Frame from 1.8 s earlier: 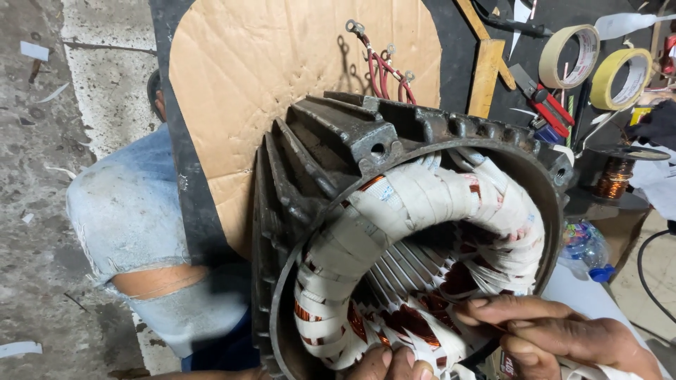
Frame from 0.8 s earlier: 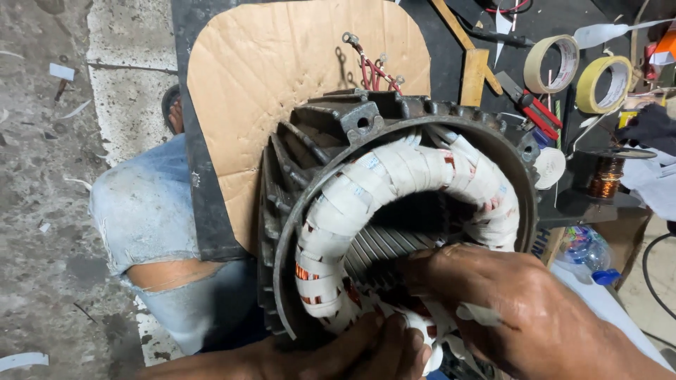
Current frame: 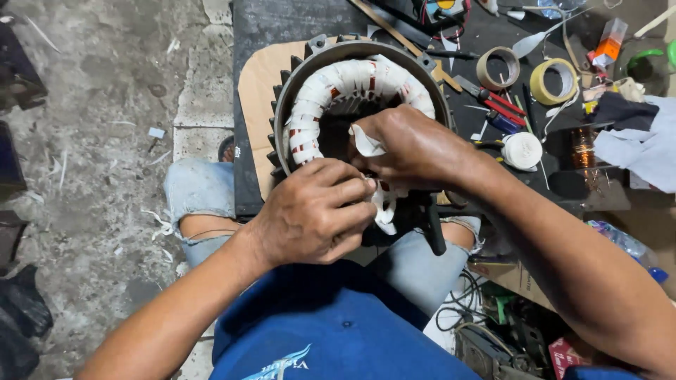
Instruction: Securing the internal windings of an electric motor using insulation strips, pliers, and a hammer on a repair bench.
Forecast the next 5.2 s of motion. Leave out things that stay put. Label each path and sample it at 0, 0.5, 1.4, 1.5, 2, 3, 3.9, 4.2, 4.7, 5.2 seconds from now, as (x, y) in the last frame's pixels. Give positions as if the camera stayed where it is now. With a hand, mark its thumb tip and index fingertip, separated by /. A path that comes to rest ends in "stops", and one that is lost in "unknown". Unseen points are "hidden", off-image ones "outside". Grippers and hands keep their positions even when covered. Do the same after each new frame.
white cloth insulation strip: (367, 142) (370, 146) (384, 164) (403, 171) (408, 175) (391, 207) (387, 203) stops
left hand: (365, 222)/(373, 208) (373, 241)/(384, 223) (355, 222)/(376, 217) (350, 224)/(375, 214) (370, 218)/(387, 205) (396, 196)/(380, 194) (389, 189)/(359, 205) (385, 188)/(357, 206) (382, 184)/(359, 203) (383, 183)/(360, 204)
right hand: (368, 159)/(377, 157) (367, 161)/(364, 157) (393, 180)/(404, 169) (390, 244)/(420, 222) (400, 247)/(407, 245) (397, 140)/(401, 150) (396, 128)/(372, 117) (378, 157)/(373, 156) (401, 167)/(396, 171) (405, 168)/(403, 175)

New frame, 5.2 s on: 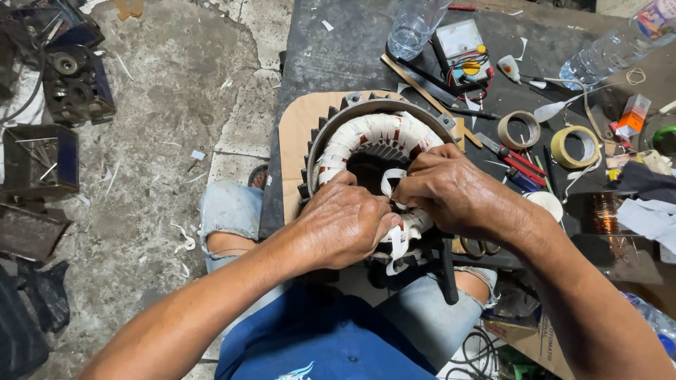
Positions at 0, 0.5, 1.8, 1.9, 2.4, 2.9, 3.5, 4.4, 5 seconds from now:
right hand: (415, 205)/(413, 210) (414, 205)/(414, 212) (398, 189)/(404, 194) (398, 190)/(403, 195) (404, 202)/(395, 206) (411, 182)/(392, 194) (401, 181)/(389, 191) (388, 187)/(390, 191) (407, 205)/(411, 203)

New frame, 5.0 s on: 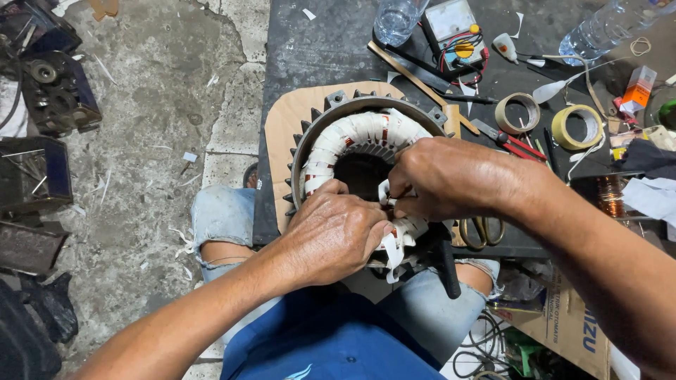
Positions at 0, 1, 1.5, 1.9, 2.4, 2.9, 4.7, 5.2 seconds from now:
white cloth insulation strip: (392, 243) (388, 242) (385, 242) (385, 243) (387, 243) (388, 244) (477, 319) (378, 269)
left hand: (389, 222)/(376, 241) (384, 223)/(382, 200) (378, 191)/(391, 184) (374, 189)/(384, 183) (374, 193)/(375, 195) (373, 210)/(376, 212) (375, 249)/(392, 239) (369, 249)/(384, 245)
right hand: (401, 209)/(405, 205) (408, 193)/(403, 205) (406, 195)/(406, 209) (409, 204)/(404, 221) (406, 190)/(392, 185) (397, 190)/(391, 194) unknown

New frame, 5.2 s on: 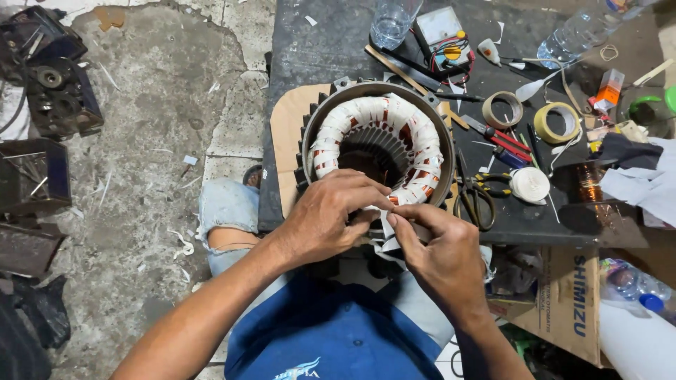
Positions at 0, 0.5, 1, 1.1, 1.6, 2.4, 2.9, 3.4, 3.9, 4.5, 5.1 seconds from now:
white cloth insulation strip: (387, 230) (405, 232) (422, 225) (426, 225) (423, 222) (423, 222) (402, 223) (402, 222) (407, 222) (400, 223) (398, 225)
left hand: (378, 214)/(391, 208) (392, 228)/(393, 220) (398, 221)/(395, 216) stops
right hand: (393, 216)/(389, 211) (398, 223)/(397, 222) (407, 220)/(402, 216) (407, 220)/(401, 216) (407, 219)/(405, 220) (436, 241)/(444, 236) (403, 242)/(405, 244) (401, 237)/(406, 213) (419, 229)/(422, 228) (405, 219)/(402, 216) (408, 218)/(409, 221)

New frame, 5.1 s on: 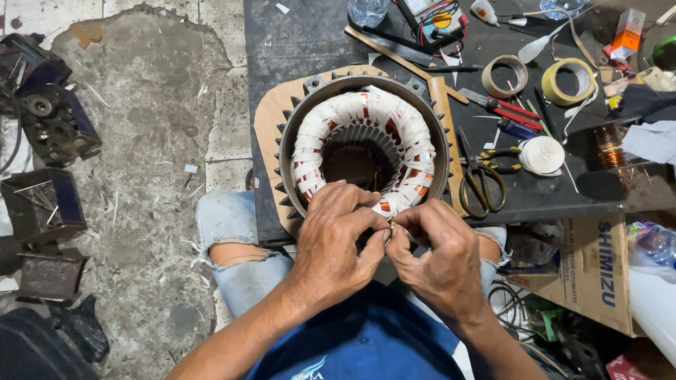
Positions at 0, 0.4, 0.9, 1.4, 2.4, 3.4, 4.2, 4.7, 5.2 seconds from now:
left hand: (383, 232)/(385, 227) (383, 228)/(386, 222) (387, 229)/(388, 219) (379, 228)/(375, 224) (369, 216)/(371, 218) (380, 217)/(385, 195) (379, 217)/(371, 208) (380, 218)/(369, 212) (385, 221)/(371, 211)
right hand: (398, 225)/(400, 228) (402, 230)/(399, 230) (406, 231)/(398, 230) (398, 225)/(393, 228) (418, 200)/(397, 180) (375, 183)/(381, 184) (373, 189)/(362, 185) (337, 157)/(352, 168) (333, 149)/(346, 157)

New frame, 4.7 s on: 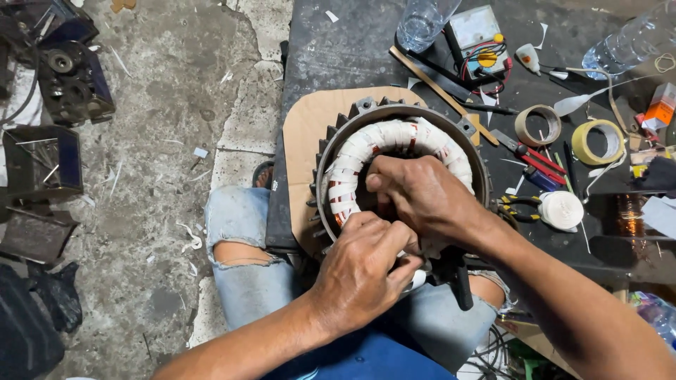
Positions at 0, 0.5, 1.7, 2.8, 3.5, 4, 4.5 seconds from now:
white cloth insulation strip: (416, 277) (417, 273) (446, 180) (419, 271) (425, 271) (412, 200) (436, 178)
left hand: (413, 255)/(407, 249) (416, 258)/(407, 247) (423, 263)/(406, 253) (418, 260)/(403, 251) (416, 256)/(402, 251) (417, 265)/(402, 253) (399, 213)/(402, 187)
right hand: (376, 182)/(389, 196) (374, 173)/(387, 185) outside/(546, 41) (414, 211)/(409, 204) (437, 205)/(405, 189) (437, 147)/(432, 146) (458, 85)/(494, 110)

